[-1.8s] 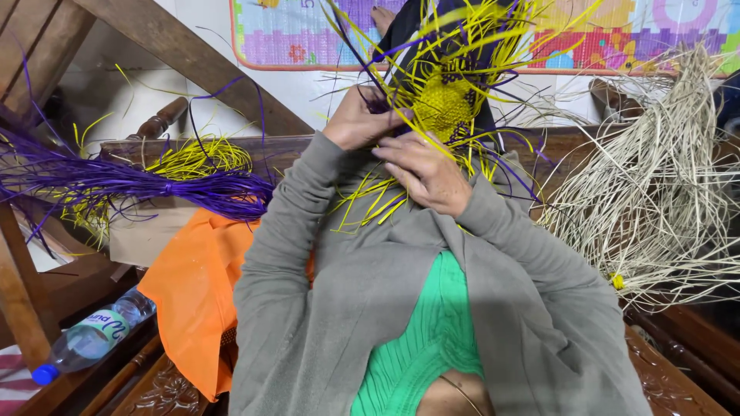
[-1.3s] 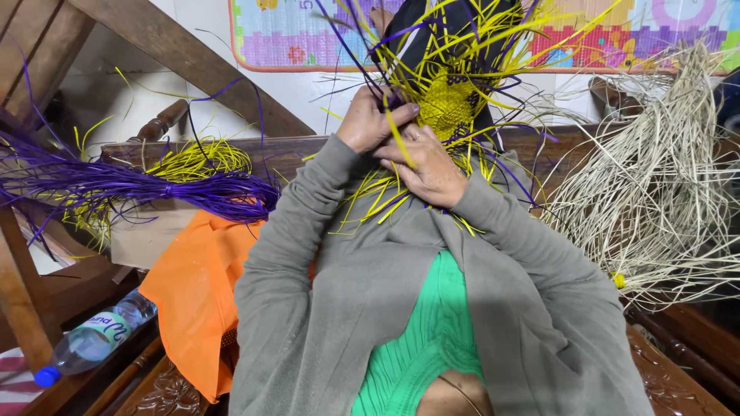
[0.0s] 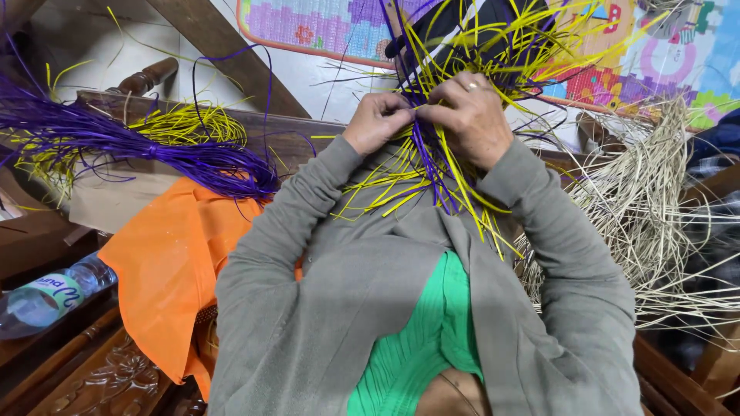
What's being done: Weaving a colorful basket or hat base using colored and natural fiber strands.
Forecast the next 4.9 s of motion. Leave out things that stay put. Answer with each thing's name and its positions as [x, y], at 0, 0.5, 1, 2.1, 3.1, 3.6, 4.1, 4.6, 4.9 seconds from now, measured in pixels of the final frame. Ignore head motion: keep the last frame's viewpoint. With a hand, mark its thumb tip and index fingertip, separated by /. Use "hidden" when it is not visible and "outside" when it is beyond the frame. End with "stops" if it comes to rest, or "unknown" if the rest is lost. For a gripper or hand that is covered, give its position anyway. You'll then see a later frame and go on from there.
left hand: [410, 114]/[410, 118] [411, 108]/[418, 108] [419, 111]/[416, 112] [423, 105]/[418, 106] [422, 97]/[422, 92] [431, 101]/[431, 96] [428, 95]/[426, 96] [432, 96]/[422, 92] [429, 101]/[429, 91]
right hand: [435, 121]/[425, 110] [424, 121]/[422, 104] [422, 99]/[420, 85] [429, 92]/[435, 78] [433, 99]/[431, 89] [430, 86]/[431, 75] [440, 113]/[437, 100] [438, 92]/[440, 80] [441, 96]/[441, 83]

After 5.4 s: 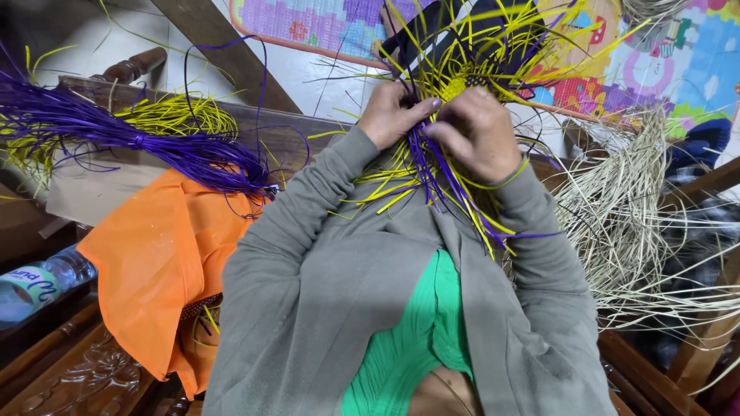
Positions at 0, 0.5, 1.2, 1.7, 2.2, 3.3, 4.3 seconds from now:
left hand: [434, 102]/[432, 100] [433, 101]/[429, 98] [431, 109]/[428, 98] [429, 94]/[430, 92] [418, 105]/[418, 100] [398, 108]/[400, 110] [410, 112]/[407, 110]
right hand: [428, 135]/[443, 119] [423, 158]/[443, 149] [441, 108]/[437, 89] [447, 111]/[448, 101] [401, 159]/[391, 136] [446, 119]/[445, 96] [422, 111]/[419, 94]

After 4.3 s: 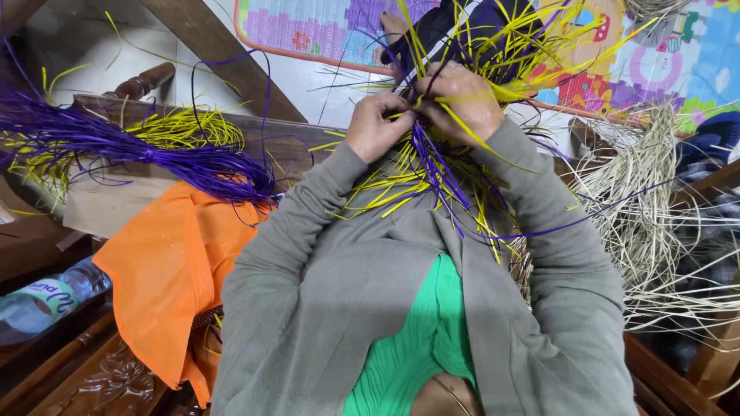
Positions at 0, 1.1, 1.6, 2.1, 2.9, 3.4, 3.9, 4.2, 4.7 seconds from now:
left hand: [409, 114]/[407, 112] [413, 108]/[412, 109] [422, 107]/[416, 105] [430, 111]/[426, 111] [433, 108]/[436, 104] [429, 103]/[428, 103] [436, 105]/[432, 98] [425, 102]/[425, 103] [435, 116]/[433, 105]
right hand: [420, 113]/[416, 96] [434, 122]/[432, 109] [431, 99]/[435, 89] [437, 107]/[437, 98] [435, 99]/[435, 90] [448, 120]/[442, 102] [443, 96]/[447, 82] [449, 125]/[448, 114] [450, 114]/[447, 104]

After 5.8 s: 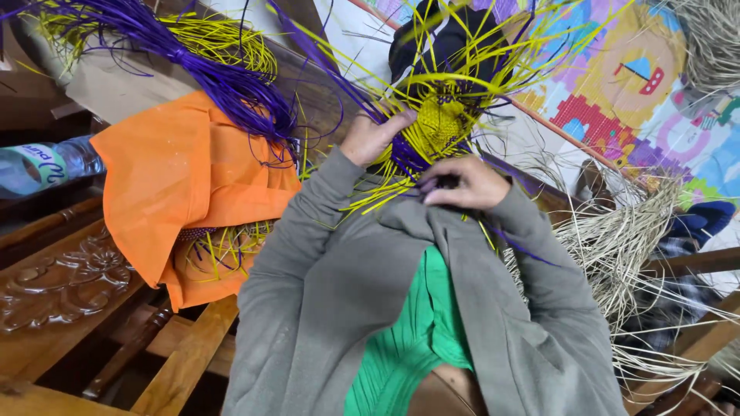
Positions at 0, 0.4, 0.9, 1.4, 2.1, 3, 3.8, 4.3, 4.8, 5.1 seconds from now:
yellow and purple woven base: [437, 122] [443, 120] [436, 115] [443, 107] [461, 108] [457, 107] [456, 104] [452, 101] stops
left hand: [413, 115]/[408, 118] [421, 109]/[413, 106] [410, 84]/[404, 92] [407, 46]/[397, 42] [304, 40]/[325, 69] [406, 108]/[405, 103] [431, 95]/[432, 90] [428, 94]/[423, 93] [429, 93]/[429, 89] [432, 89]/[424, 98]
right hand: [427, 205]/[420, 189] [446, 193]/[464, 179] [394, 139]/[423, 128] [403, 134]/[436, 133] [418, 132]/[448, 134] [430, 128]/[446, 137] [434, 128]/[445, 133] [440, 123]/[443, 127] [437, 127]/[443, 129] [431, 138]/[444, 137]

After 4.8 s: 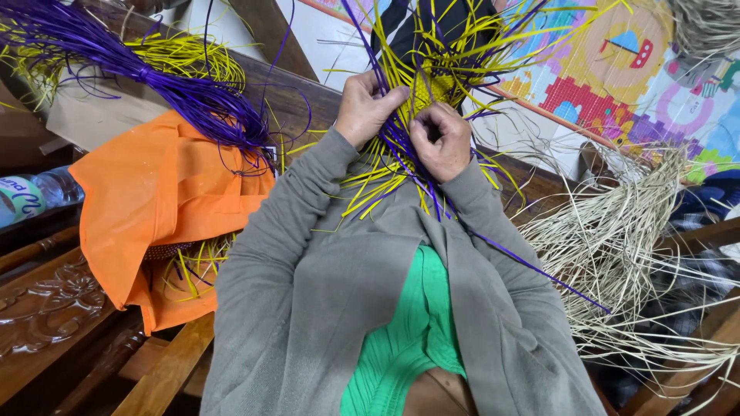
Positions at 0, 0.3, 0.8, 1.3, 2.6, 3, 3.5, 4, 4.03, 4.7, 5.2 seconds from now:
yellow and purple woven base: [425, 97] [424, 98] [412, 101] [426, 76] stops
single purple fiber strand: hidden hidden hidden hidden [480, 197] [480, 197] [480, 197] [466, 236] [467, 237] [476, 239] [472, 241]
left hand: [405, 89]/[404, 85] [407, 85]/[401, 95] [376, 69]/[370, 90] [368, 232]/[377, 217] [497, 401]/outside [483, 344]/[515, 339] [439, 307]/[443, 287] [442, 311]/[451, 283] [442, 311]/[455, 282] [448, 290]/[457, 277] [448, 289]/[458, 274]
right hand: [416, 122]/[422, 123] [410, 133]/[423, 131] [416, 177]/[429, 152] [528, 193]/[533, 179] [441, 208]/[442, 192] [446, 222]/[452, 207] [456, 228]/[464, 232] [459, 247]/[459, 248] [460, 249]/[460, 249] [477, 253]/[477, 251] [476, 244]/[481, 241]

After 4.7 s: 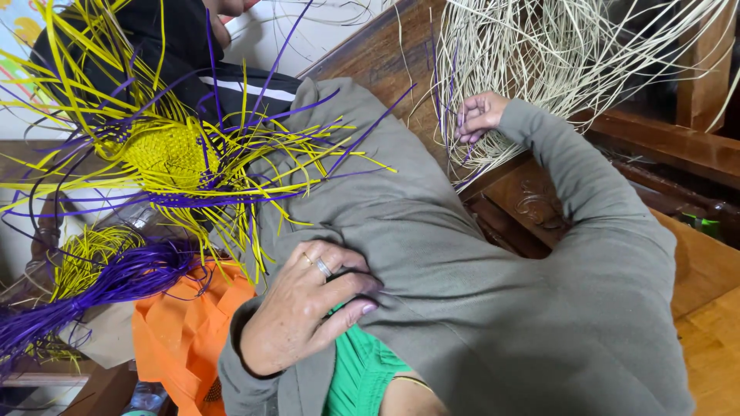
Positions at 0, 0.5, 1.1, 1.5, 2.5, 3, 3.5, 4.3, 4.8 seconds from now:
yellow and purple woven base: [166, 155] [166, 155] [166, 155] [166, 155] [166, 155] [166, 155] [166, 155] [150, 135] [142, 116]
single purple fiber strand: [452, 110] [453, 112] [450, 106] [450, 109] hidden hidden hidden [268, 136] [267, 113]
left hand: [371, 311]/[371, 290] [371, 309]/[370, 285] [372, 311]/[369, 284] [370, 311]/[368, 283] [388, 314]/[393, 294] [368, 365]/[389, 333] [325, 326]/[334, 303] [311, 289]/[318, 265] [300, 275]/[307, 247]
right hand: [461, 126]/[460, 123] [455, 116]/[457, 109] [446, 114]/[445, 116] [457, 110]/[453, 112] [478, 201]/[479, 191] [609, 168]/[609, 161] [265, 209]/[229, 181] [251, 202]/[181, 163] [250, 174]/[161, 129]

